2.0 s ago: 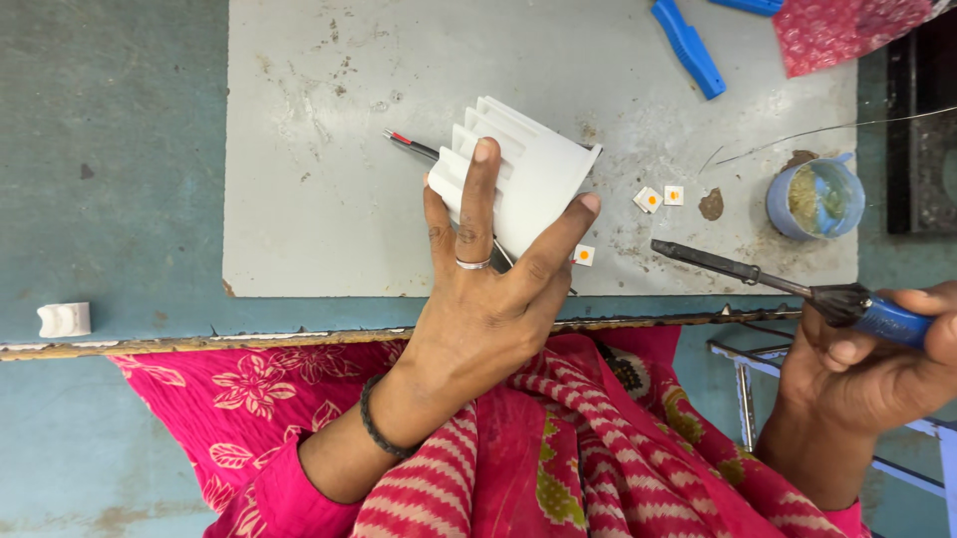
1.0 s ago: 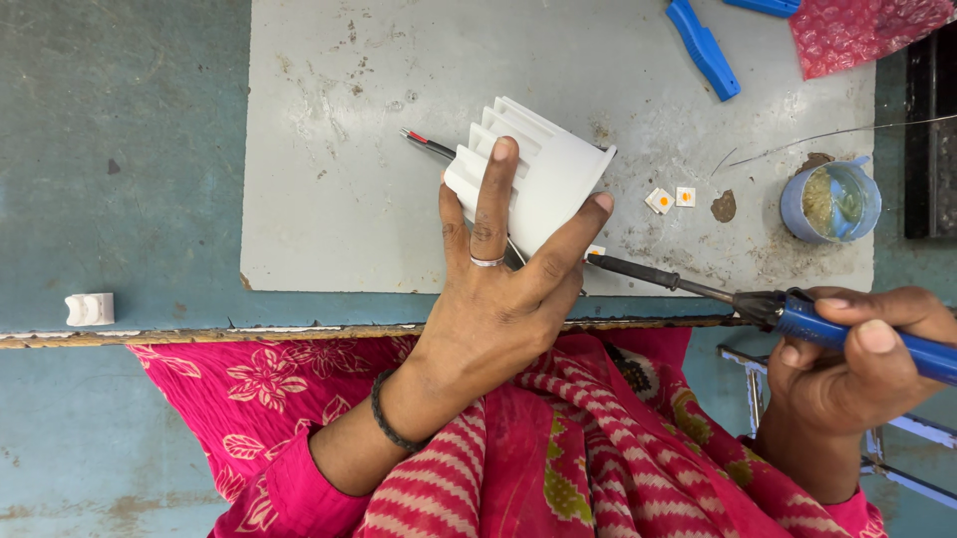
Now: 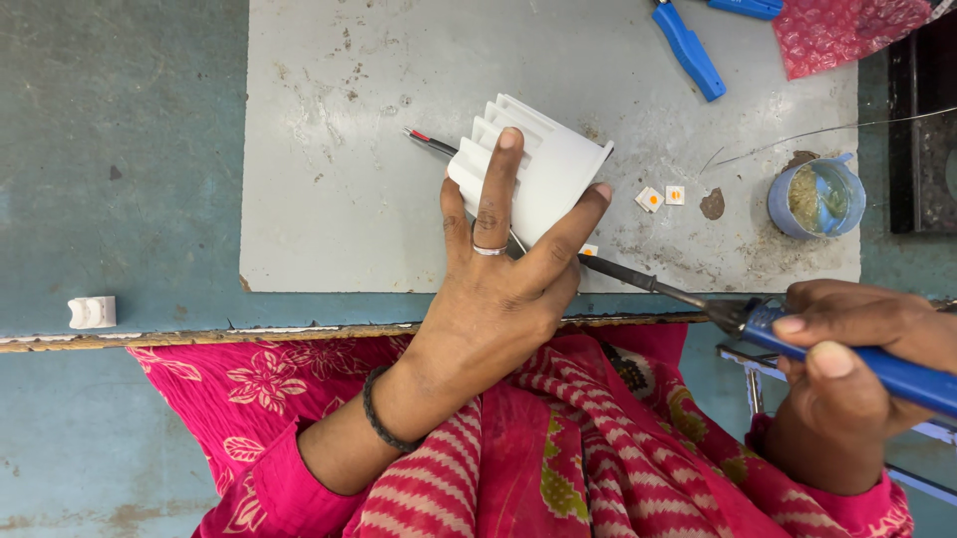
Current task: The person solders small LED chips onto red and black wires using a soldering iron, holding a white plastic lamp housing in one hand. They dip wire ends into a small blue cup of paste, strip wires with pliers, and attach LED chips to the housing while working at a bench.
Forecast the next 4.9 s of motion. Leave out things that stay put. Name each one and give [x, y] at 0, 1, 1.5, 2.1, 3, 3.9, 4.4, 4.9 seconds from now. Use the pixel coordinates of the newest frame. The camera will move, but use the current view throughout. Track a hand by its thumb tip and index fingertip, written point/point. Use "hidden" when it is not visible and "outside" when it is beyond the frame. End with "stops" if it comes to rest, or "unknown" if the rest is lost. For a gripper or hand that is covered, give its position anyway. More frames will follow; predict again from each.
blue-handled soldering iron: [755, 321] [823, 238] [669, 217] [647, 206] [662, 190] [669, 193] [678, 202] [665, 208]
white plastic lamp housing: [532, 172] [526, 172] [532, 151] [554, 143] [535, 150] [542, 149] [550, 152] [539, 157]
small white and yellow LED chip: [589, 251] [589, 251] [586, 267] [571, 269] [563, 250] [566, 253] stops
left hand: [557, 265]/[556, 260] [554, 270]/[553, 262] [560, 260]/[555, 253] [546, 255]/[549, 246] [520, 258]/[531, 259] [530, 262]/[516, 268] [535, 267]/[527, 266] [529, 268]/[523, 270]
right hand: [838, 343]/[815, 324] [822, 320]/[825, 282] [616, 275]/[648, 261] [583, 273]/[631, 253] [572, 256]/[636, 234] [572, 258]/[642, 243] [582, 264]/[651, 247] [576, 269]/[644, 258]

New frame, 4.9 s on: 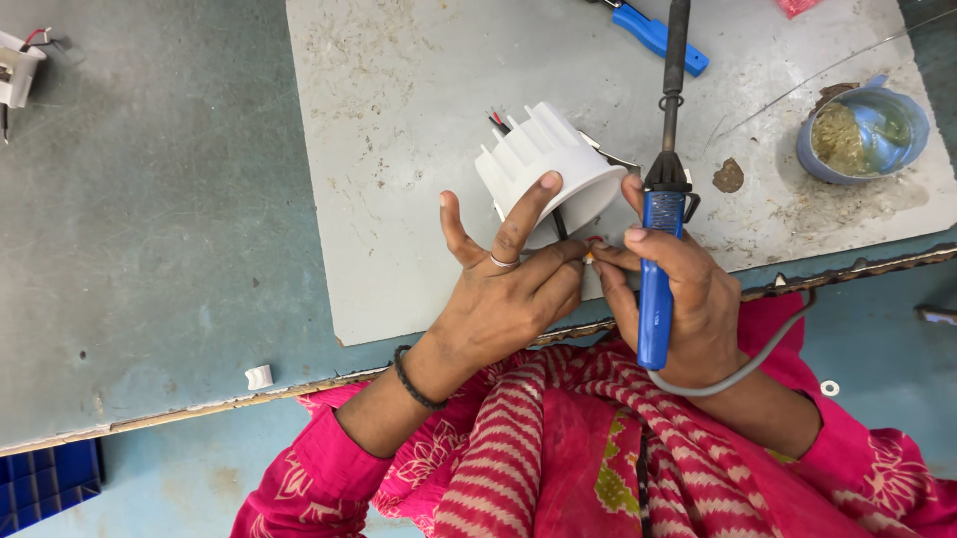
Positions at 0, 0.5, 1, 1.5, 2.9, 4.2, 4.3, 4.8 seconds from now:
blue-handled soldering iron: [665, 185] [727, 204] [881, 200] [828, 279] [770, 270] [869, 254] [933, 240] outside
left hand: [566, 271]/[561, 274] [567, 267]/[563, 268] [563, 270]/[563, 273] [569, 267]/[566, 271] [575, 273]/[576, 267] [582, 275]/[579, 268] stops
right hand: [605, 263]/[645, 240] [642, 285]/[704, 251] [809, 268]/[870, 237] [850, 266]/[863, 259] [797, 264]/[805, 257] [931, 246]/[911, 253] outside outside

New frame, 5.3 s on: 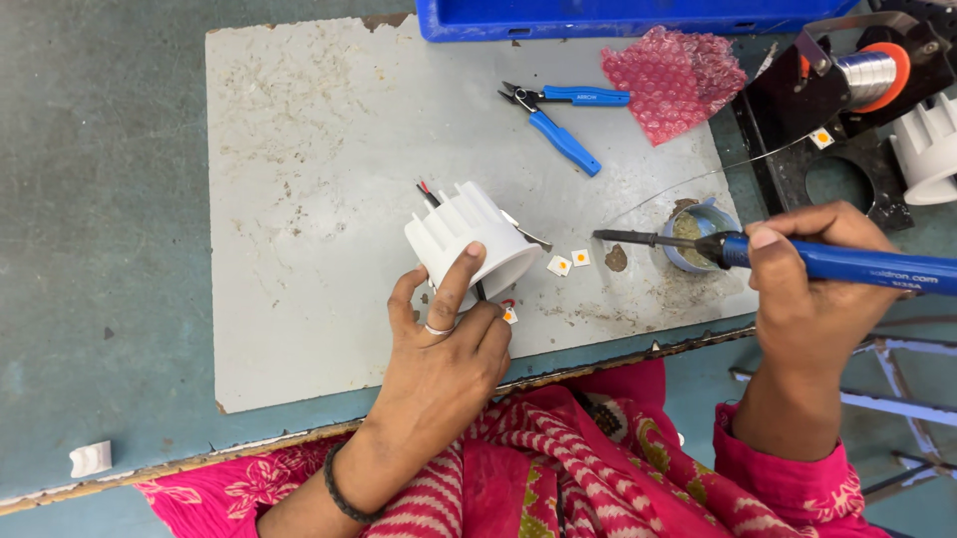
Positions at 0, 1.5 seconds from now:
blue-handled soldering iron: [752, 253] [646, 331]
left hand: [493, 338]/[489, 335] [476, 326]/[476, 326]
right hand: [766, 229]/[773, 237] [652, 318]/[664, 321]

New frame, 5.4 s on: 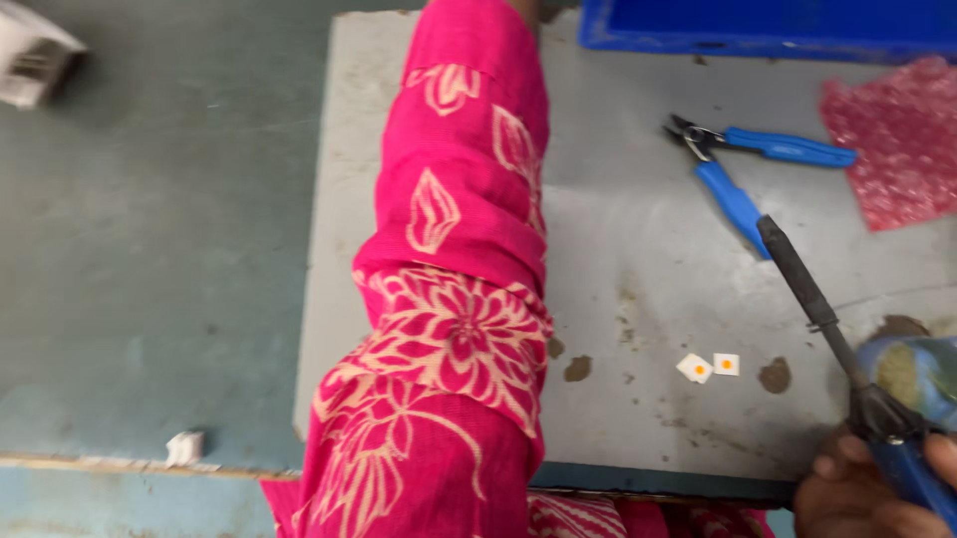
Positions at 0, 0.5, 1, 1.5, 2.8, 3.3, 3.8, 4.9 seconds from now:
blue-handled soldering iron: [885, 426] [902, 447] [913, 362] [894, 335] hidden hidden hidden hidden
right hand: [943, 472]/[911, 441] outside/[934, 480] [922, 447]/[946, 374] [886, 399]/[911, 333] unknown

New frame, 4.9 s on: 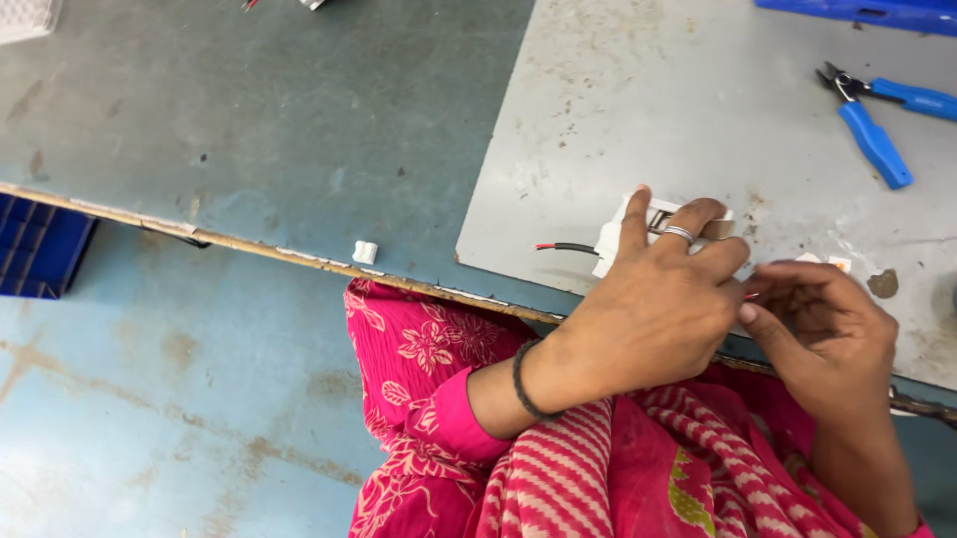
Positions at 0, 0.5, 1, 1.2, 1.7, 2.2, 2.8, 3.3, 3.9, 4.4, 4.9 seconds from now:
white plastic lamp housing: [665, 242] [663, 251] [642, 260] [641, 261] [678, 290] [676, 290] [679, 286] stops
blue-handled cutting pliers: [876, 111] [876, 111] [922, 113] [932, 330] [721, 425] [712, 416] [719, 414] [717, 411] [706, 417] [722, 419] [729, 421]
left hand: [723, 312]/[720, 286] [700, 317]/[710, 313] [673, 334]/[683, 327] [695, 331]/[693, 329] [723, 371]/[736, 364] [714, 372]/[735, 364] [715, 369]/[737, 361] [712, 369]/[737, 359] [713, 374]/[724, 367] [719, 382]/[716, 366] [721, 392]/[718, 373]

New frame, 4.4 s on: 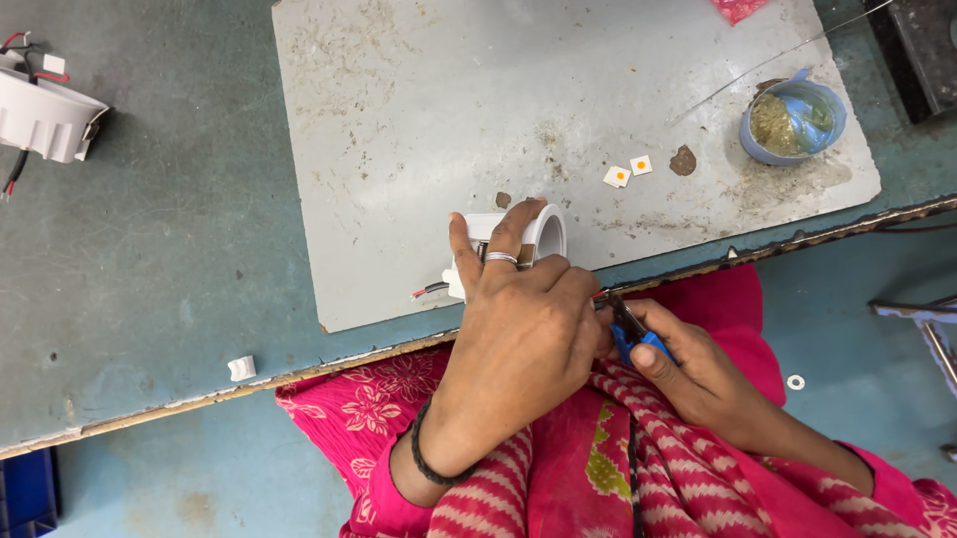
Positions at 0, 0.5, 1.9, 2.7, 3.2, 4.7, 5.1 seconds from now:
white plastic lamp housing: [511, 245] [513, 244] [520, 239] [517, 239] [519, 234] [519, 212] [519, 211]
blue-handled cutting pliers: [634, 333] [638, 332] [647, 324] [693, 316] outside outside outside
small blue cup of paste: [792, 121] [792, 121] [792, 121] [792, 121] [792, 121] [646, 211] [653, 212]
left hand: [587, 316]/[580, 302] [596, 322]/[586, 306] [604, 317]/[598, 302] [585, 312]/[581, 308] [580, 303]/[567, 308] [599, 251]/[587, 243] [598, 255]/[585, 241]
right hand: [636, 349]/[602, 323] [637, 344]/[608, 327] [645, 339]/[621, 329] [728, 316]/[682, 253] [619, 3]/outside [634, 255]/[727, 140] [638, 255]/[763, 148]

